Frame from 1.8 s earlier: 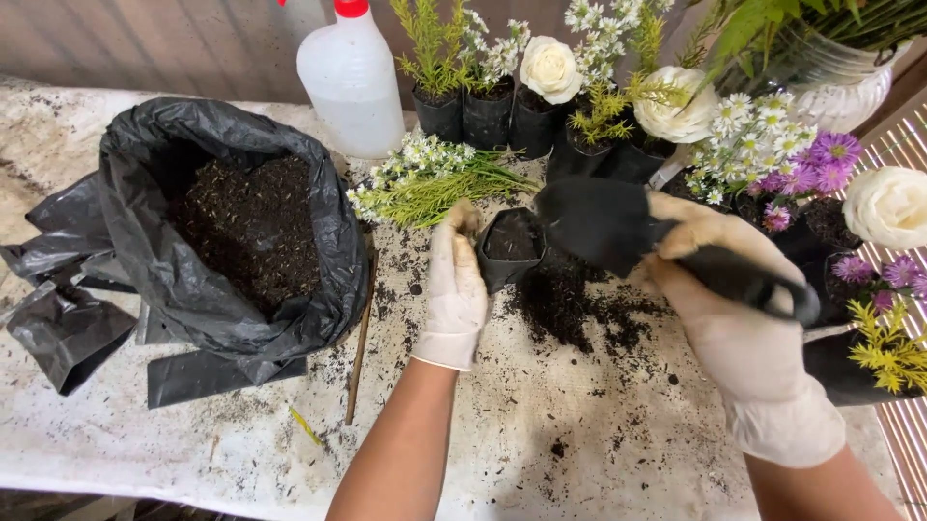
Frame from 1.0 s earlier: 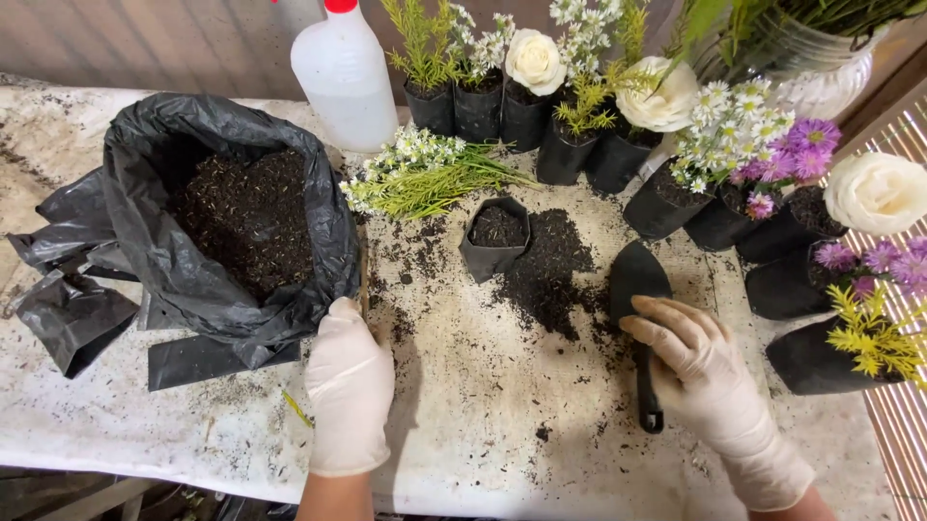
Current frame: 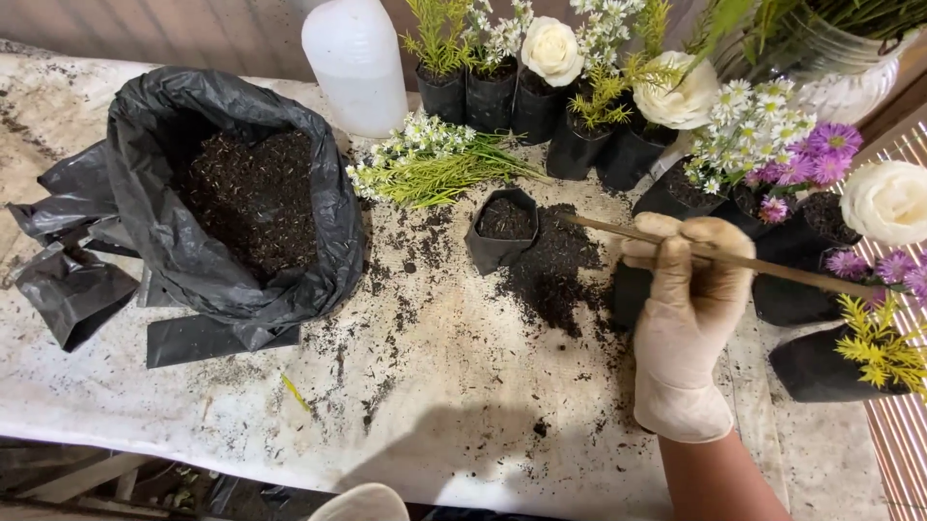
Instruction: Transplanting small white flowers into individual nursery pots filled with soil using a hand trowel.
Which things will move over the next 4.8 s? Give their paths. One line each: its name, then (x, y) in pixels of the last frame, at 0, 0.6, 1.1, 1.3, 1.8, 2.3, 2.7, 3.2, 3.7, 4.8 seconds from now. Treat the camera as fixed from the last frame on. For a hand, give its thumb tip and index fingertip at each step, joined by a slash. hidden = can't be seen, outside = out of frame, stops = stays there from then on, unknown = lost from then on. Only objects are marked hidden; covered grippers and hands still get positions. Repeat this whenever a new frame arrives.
thin wooden stick: (713, 255) (664, 215) (536, 195) (555, 192) (524, 205) (523, 202) (544, 198) (535, 198) (546, 191) (536, 193)
left hand: (706, 292)/(715, 229) (501, 310)/(530, 304) (481, 244)/(490, 233) (479, 245)/(489, 236) (479, 244)/(487, 237) (481, 245)/(488, 237) (468, 258)/(480, 237) (482, 258)/(489, 250) (474, 237)/(479, 227) (468, 237)/(480, 229)
right hand: (603, 252)/(619, 236) (640, 213)/(680, 186) (523, 214)/(517, 208) (542, 201)/(534, 186) (518, 223)/(514, 217) (514, 218)/(509, 218) (532, 203)/(524, 198) (521, 198)/(507, 189) (539, 210)/(583, 134) (520, 197)/(537, 152)

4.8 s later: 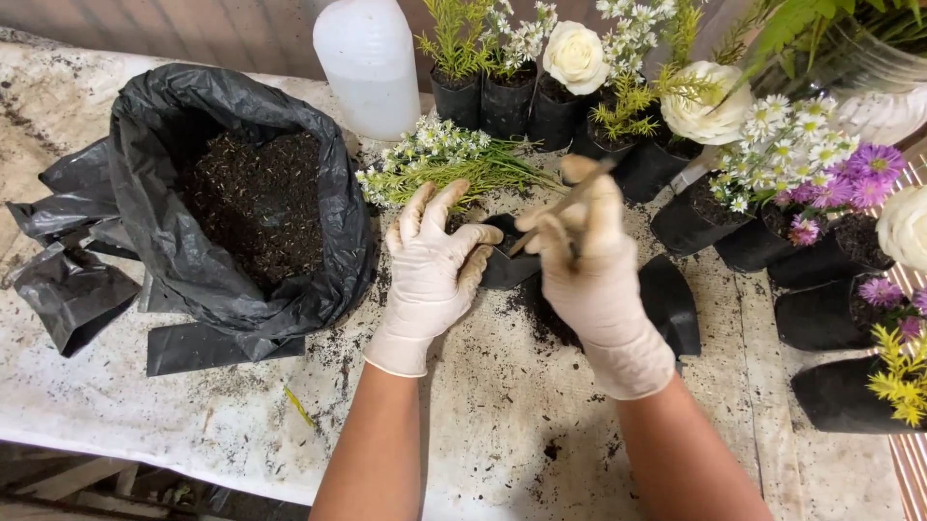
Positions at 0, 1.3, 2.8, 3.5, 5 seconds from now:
black hand trowel: (674, 318) (674, 318) (678, 338) (718, 436) (633, 264)
thin wooden stick: (559, 207) (534, 214) hidden (424, 291) (424, 291)
left hand: (484, 248)/(496, 240) (500, 263)/(505, 257) (513, 260)/(430, 190) (522, 271)/(473, 210) (533, 266)/(486, 201)
right hand: (543, 210)/(563, 164) (531, 223)/(529, 187) (676, 405)/(682, 359) (788, 437)/(749, 432) (655, 272)/(658, 249)

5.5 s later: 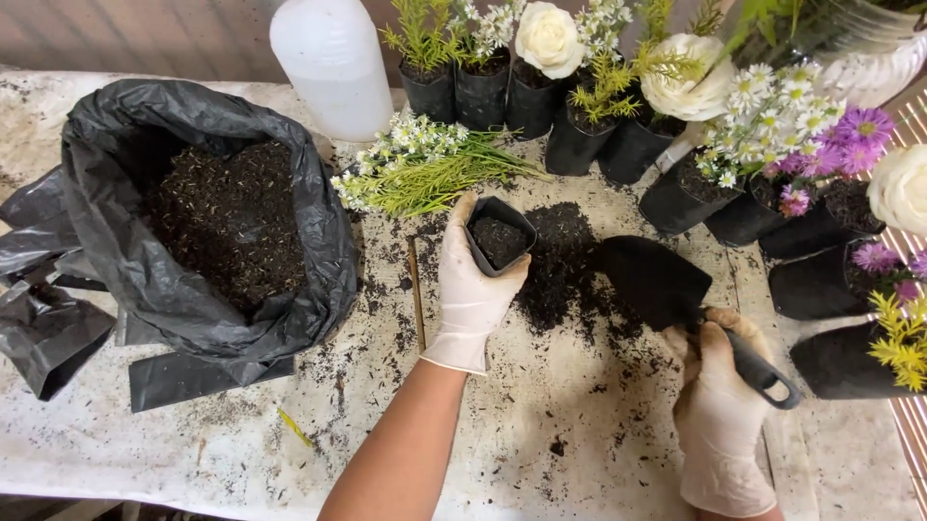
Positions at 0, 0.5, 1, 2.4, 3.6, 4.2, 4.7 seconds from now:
black hand trowel: (687, 307) (669, 313) (639, 262) (672, 240) (668, 302) (617, 234) (674, 278)
right hand: (704, 327)/(715, 324) (700, 320)/(698, 322) (664, 281)/(677, 280) (710, 232)/(725, 239) (705, 302)/(706, 310) (631, 223)/(633, 224) (683, 296)/(695, 297)

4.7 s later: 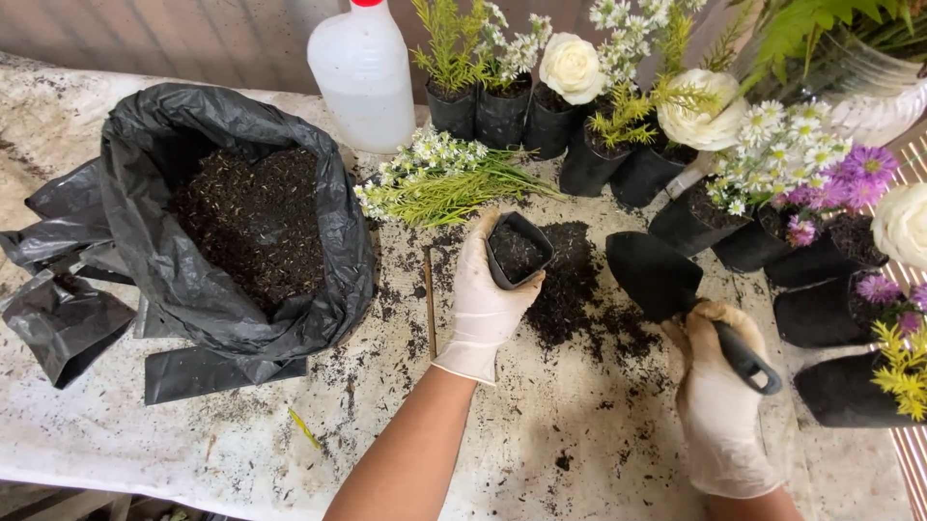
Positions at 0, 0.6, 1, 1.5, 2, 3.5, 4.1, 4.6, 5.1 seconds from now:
black hand trowel: (684, 298) (674, 329) (667, 262) (672, 253) (659, 300) (570, 230) (715, 315) (673, 329) (700, 291)
right hand: (692, 315)/(704, 317) (704, 332)/(710, 331) (703, 256)/(714, 259) (675, 260)/(684, 258) (676, 306)/(690, 304) (562, 226)/(552, 217) (739, 298)/(749, 315) (689, 326)/(692, 322) (733, 284)/(746, 289)

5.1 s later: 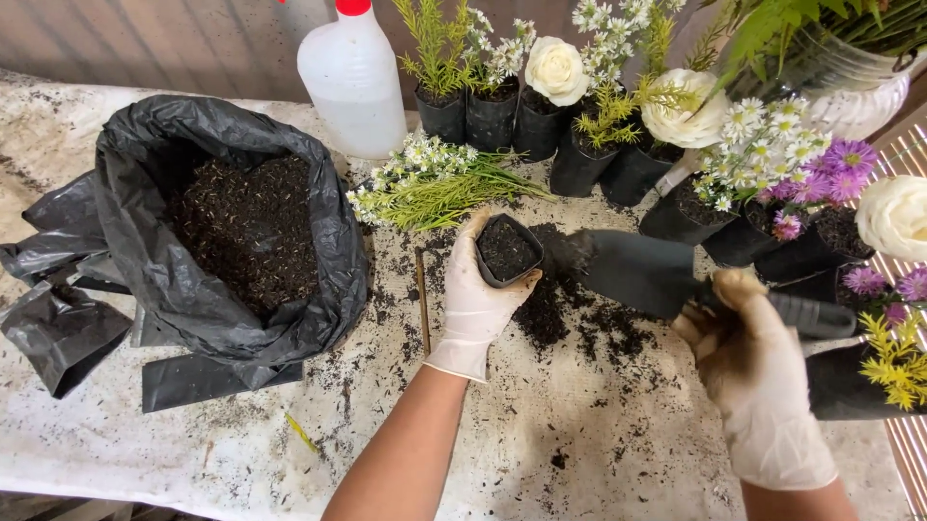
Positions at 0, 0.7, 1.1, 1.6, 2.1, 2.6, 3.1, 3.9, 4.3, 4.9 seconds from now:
black hand trowel: (687, 287) (635, 252) (657, 288) (664, 306) (626, 247) (674, 259) (663, 347) (635, 252) (607, 248) (637, 247)
right hand: (718, 279)/(731, 284) (629, 257)/(642, 245) (665, 298)/(680, 298) (688, 312)/(696, 310) (629, 246)/(640, 238) (683, 261)/(698, 254) (686, 343)/(694, 336) (646, 252)/(660, 245) (601, 248)/(608, 234) (635, 256)/(652, 252)

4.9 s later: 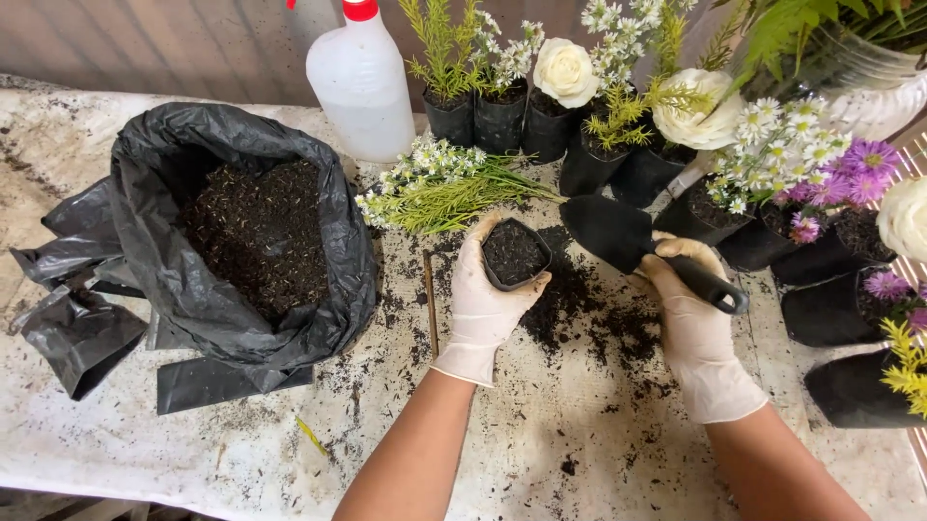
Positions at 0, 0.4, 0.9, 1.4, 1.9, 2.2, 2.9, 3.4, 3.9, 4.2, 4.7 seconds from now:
black hand trowel: (646, 249) (647, 287) (662, 252) (617, 271) (597, 274) (712, 313) (711, 295) (624, 276) (714, 314) (684, 366) (670, 327)
right hand: (644, 258)/(662, 255) (662, 292)/(677, 288) (678, 253)/(692, 248) (613, 276)/(616, 279) (592, 289)/(597, 281) (719, 316)/(737, 311) (730, 304)/(754, 310) (621, 288)/(628, 285) (720, 313)/(736, 309) (705, 363)/(716, 360) (685, 337)/(697, 333)

